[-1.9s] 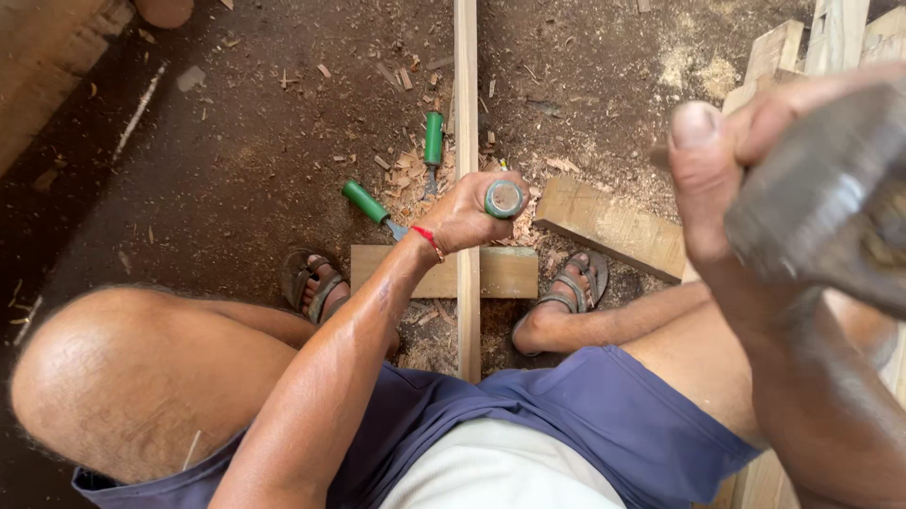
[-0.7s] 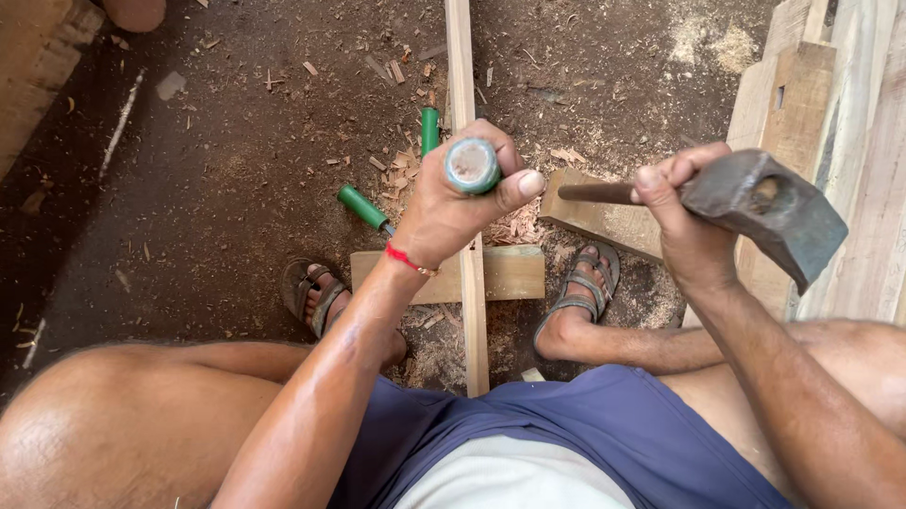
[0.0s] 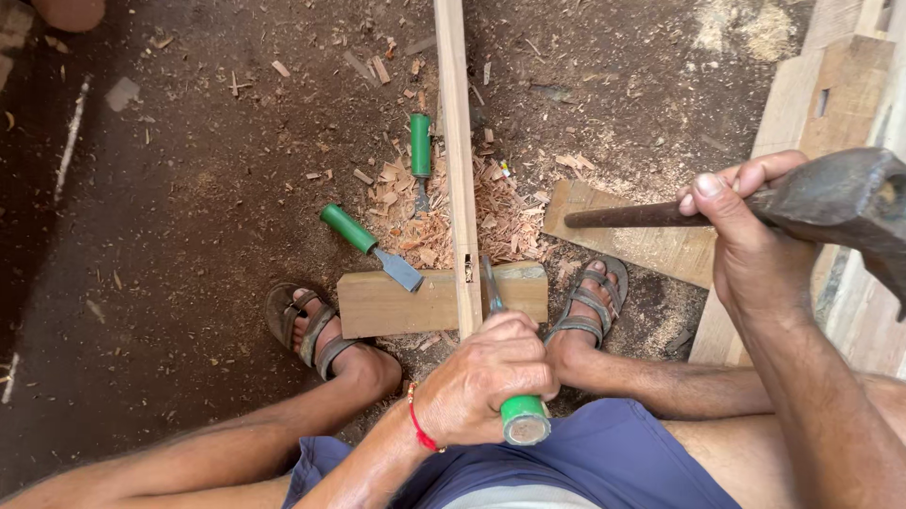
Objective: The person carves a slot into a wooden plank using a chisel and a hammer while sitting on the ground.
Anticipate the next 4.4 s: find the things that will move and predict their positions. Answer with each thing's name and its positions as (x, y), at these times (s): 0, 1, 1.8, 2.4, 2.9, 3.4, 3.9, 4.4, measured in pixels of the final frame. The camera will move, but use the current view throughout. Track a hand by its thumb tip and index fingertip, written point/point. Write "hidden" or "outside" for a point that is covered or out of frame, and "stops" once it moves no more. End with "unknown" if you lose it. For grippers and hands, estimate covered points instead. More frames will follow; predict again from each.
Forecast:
adze-style hammer with dark handle: (800, 205) (771, 207) (765, 214) (746, 226) (697, 414) (671, 418) (665, 423) (713, 385)
long narrow green-handled chisel: (512, 368) (504, 355) (509, 352) (516, 349) (522, 358) (525, 353) (514, 344) (498, 311)
left hand: (540, 427)/(542, 396) (534, 403)/(532, 375) (544, 399)/(538, 368) (551, 396)/(546, 366) (557, 404)/(555, 370) (562, 401)/(557, 366) (549, 370)/(551, 342) (515, 347)/(547, 321)
right hand: (705, 187)/(744, 197) (696, 189)/(736, 193) (675, 199)/(714, 203) (661, 211)/(697, 210) (668, 396)/(667, 351) (655, 393)/(627, 361) (602, 384)/(608, 354) (594, 370)/(615, 350)

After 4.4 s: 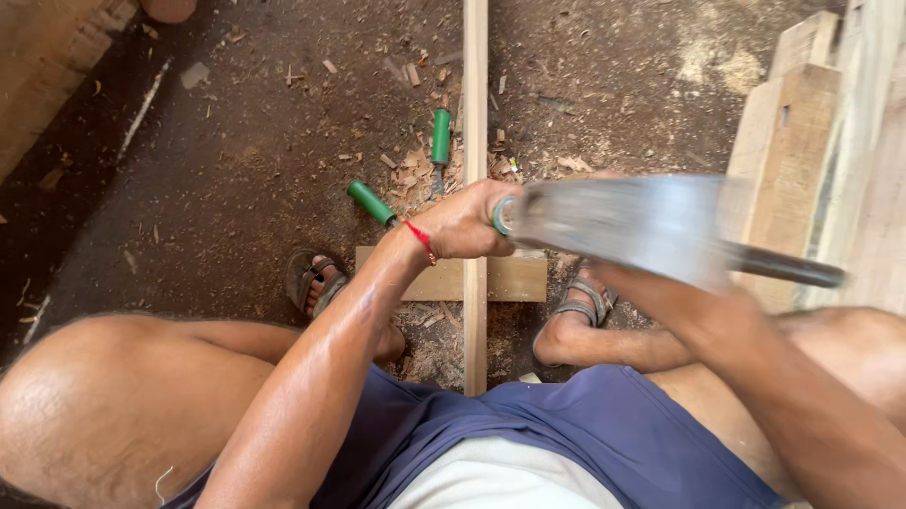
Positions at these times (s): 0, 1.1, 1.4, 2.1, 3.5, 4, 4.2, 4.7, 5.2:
adze-style hammer with dark handle: (651, 233) (627, 265) (696, 235) (738, 172) (610, 251) (699, 195) (738, 197) outside outside
long narrow green-handled chisel: (500, 216) (481, 221) (489, 211) (478, 193) (493, 211) (504, 225) (457, 144) (579, 215) (599, 224)
left hand: (511, 248)/(536, 226) (486, 248)/(497, 228) (531, 228)/(510, 218) (493, 228)/(501, 206) (514, 229)/(531, 208) (498, 251)/(521, 230) (485, 177)/(474, 140) (585, 241)/(617, 209) (599, 246)/(634, 219)
right hand: (569, 238)/(583, 216) (553, 252)/(577, 244) (592, 215)/(619, 213) (629, 192)/(650, 199) (549, 249)/(564, 212) (591, 232)/(614, 192) (612, 222)/(641, 183) outside/(904, 173) outside

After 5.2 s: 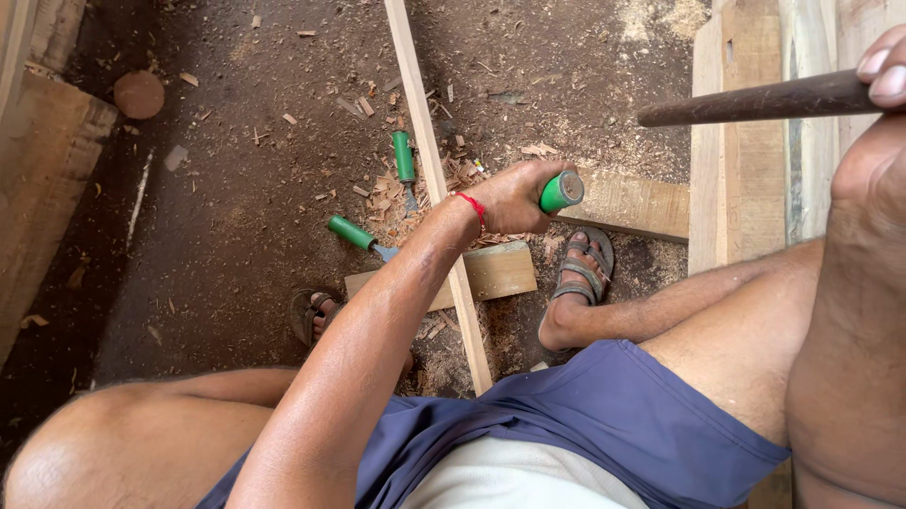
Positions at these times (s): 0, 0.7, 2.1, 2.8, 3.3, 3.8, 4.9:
adze-style hammer with dark handle: (814, 96) (816, 111) (658, 123) (594, 183) (589, 215) (564, 214) (648, 153)
long narrow green-handled chisel: (542, 202) (539, 189) (535, 179) (473, 203) (473, 218) (464, 222) (456, 184)
left hand: (548, 224)/(575, 189) (544, 215)/(570, 182) (534, 208)/(570, 166) (483, 235)/(514, 197) (504, 244)/(512, 206) (489, 257)/(502, 234) (504, 175)/(478, 181)
right hand: (833, 55)/(834, 75) (821, 62)/(823, 82) (606, 166)/(622, 157) (539, 208)/(539, 182) (529, 225)/(512, 202) (523, 216)/(512, 216) (581, 145)/(587, 153)

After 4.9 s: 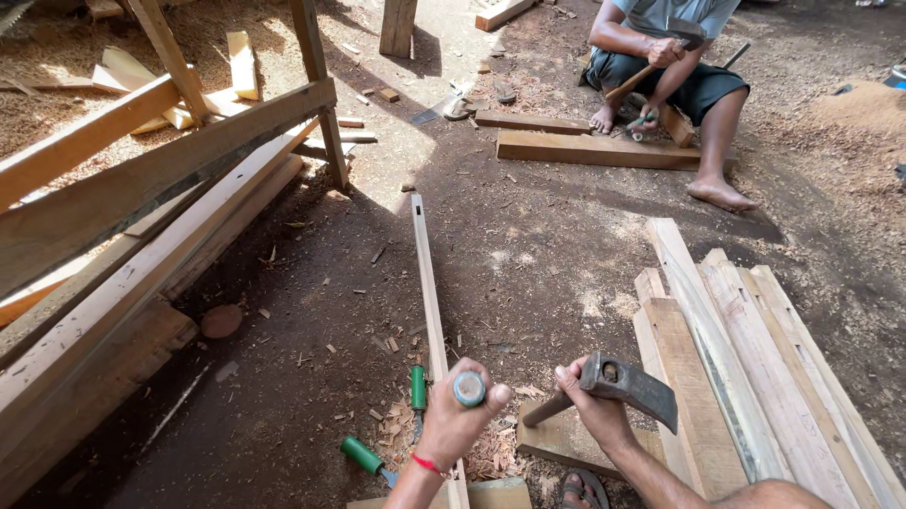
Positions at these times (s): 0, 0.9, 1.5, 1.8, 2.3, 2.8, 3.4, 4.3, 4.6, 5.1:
adze-style hammer with dark handle: (609, 386) (581, 311) (572, 315) (560, 319) (497, 313) (440, 368) (484, 404) (565, 401) (579, 377) (580, 351)
long narrow green-handled chisel: (467, 396) (363, 411) (368, 410) (366, 408) (381, 408) (396, 420) (405, 416) (417, 410) (376, 345) (351, 398)
left hand: (505, 392)/(484, 394) (372, 416)/(352, 399) (379, 421)/(360, 404) (377, 419)/(358, 404) (409, 415)/(393, 400) (433, 414)/(417, 391) (454, 418)/(444, 392) (455, 415)/(437, 412) (384, 333)/(364, 317) (344, 378)/(317, 374)
right hand: (559, 374)/(563, 381) (543, 322)/(545, 326) (532, 331)/(537, 334) (520, 339)/(525, 337) (445, 361)/(450, 346) (443, 388)/(435, 377) (464, 409)/(458, 404) (496, 381)/(509, 377) (527, 363)/(539, 359) (532, 346)/(546, 342)

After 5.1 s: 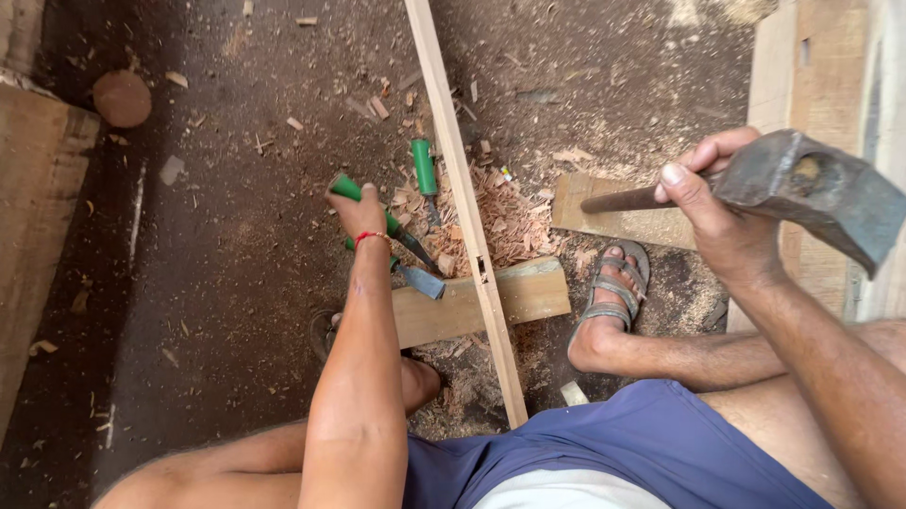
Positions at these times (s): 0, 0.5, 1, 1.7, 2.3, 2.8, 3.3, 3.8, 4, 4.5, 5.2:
adze-style hammer with dark handle: (772, 184) (771, 187) (779, 189) (791, 183) (792, 180) (784, 183) (770, 190) (732, 227) (648, 267) (632, 277) (616, 280)
wide-bladed green-handled chisel: (398, 269) (396, 272) (506, 276) (502, 311) (499, 315) (502, 313) (500, 310) (501, 310) (500, 308) stops
left hand: (368, 191)/(333, 188) (388, 247)/(358, 249) (505, 256)/(499, 212) (521, 291)/(539, 263) (518, 300)/(538, 271) (519, 298)/(539, 270) (517, 297)/(535, 270) (517, 298)/(536, 273) (514, 298)/(543, 268) (516, 297)/(549, 260) (517, 296)/(541, 261)
right hand: (672, 171)/(700, 163) (675, 175)/(698, 170) (675, 179)/(696, 169) (687, 178)/(710, 164) (690, 175)/(711, 162) (682, 178)/(705, 165) (670, 188)/(692, 173) (602, 243)/(623, 217) (577, 274)/(568, 258) (563, 291)/(560, 275) (553, 286)/(544, 273)

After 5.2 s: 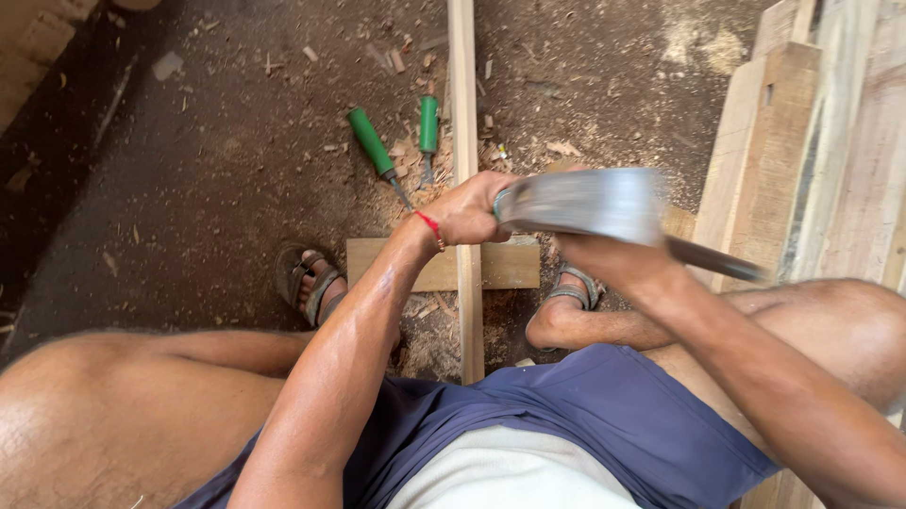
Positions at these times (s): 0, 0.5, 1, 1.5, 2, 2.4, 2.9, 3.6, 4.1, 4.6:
adze-style hammer with dark handle: (609, 212) (590, 218) (623, 220) (653, 188) (692, 148) (678, 147) (667, 152) (612, 213) (587, 217) (576, 217)
wide-bladed green-handled chisel: (501, 208) (492, 214) (502, 217) (510, 186) (516, 199) (515, 201) (511, 210) (498, 212) (485, 213) (491, 217)
left hand: (508, 235)/(537, 207) (505, 238)/(531, 213) (499, 240)/(522, 222) (516, 225)/(537, 192) (519, 228)/(537, 200) (515, 230)/(534, 206) (512, 233)/(532, 211) (505, 235)/(522, 213) (507, 240)/(523, 214) (515, 242)/(524, 205)
right hand: (551, 213)/(547, 197) (546, 219)/(544, 197) (544, 219)/(540, 206) (571, 193)/(583, 173) (608, 173)/(627, 163) (595, 177)/(612, 168) (578, 182)/(590, 162) (555, 215)/(556, 198) (548, 209)/(552, 197) (532, 215)/(542, 208)

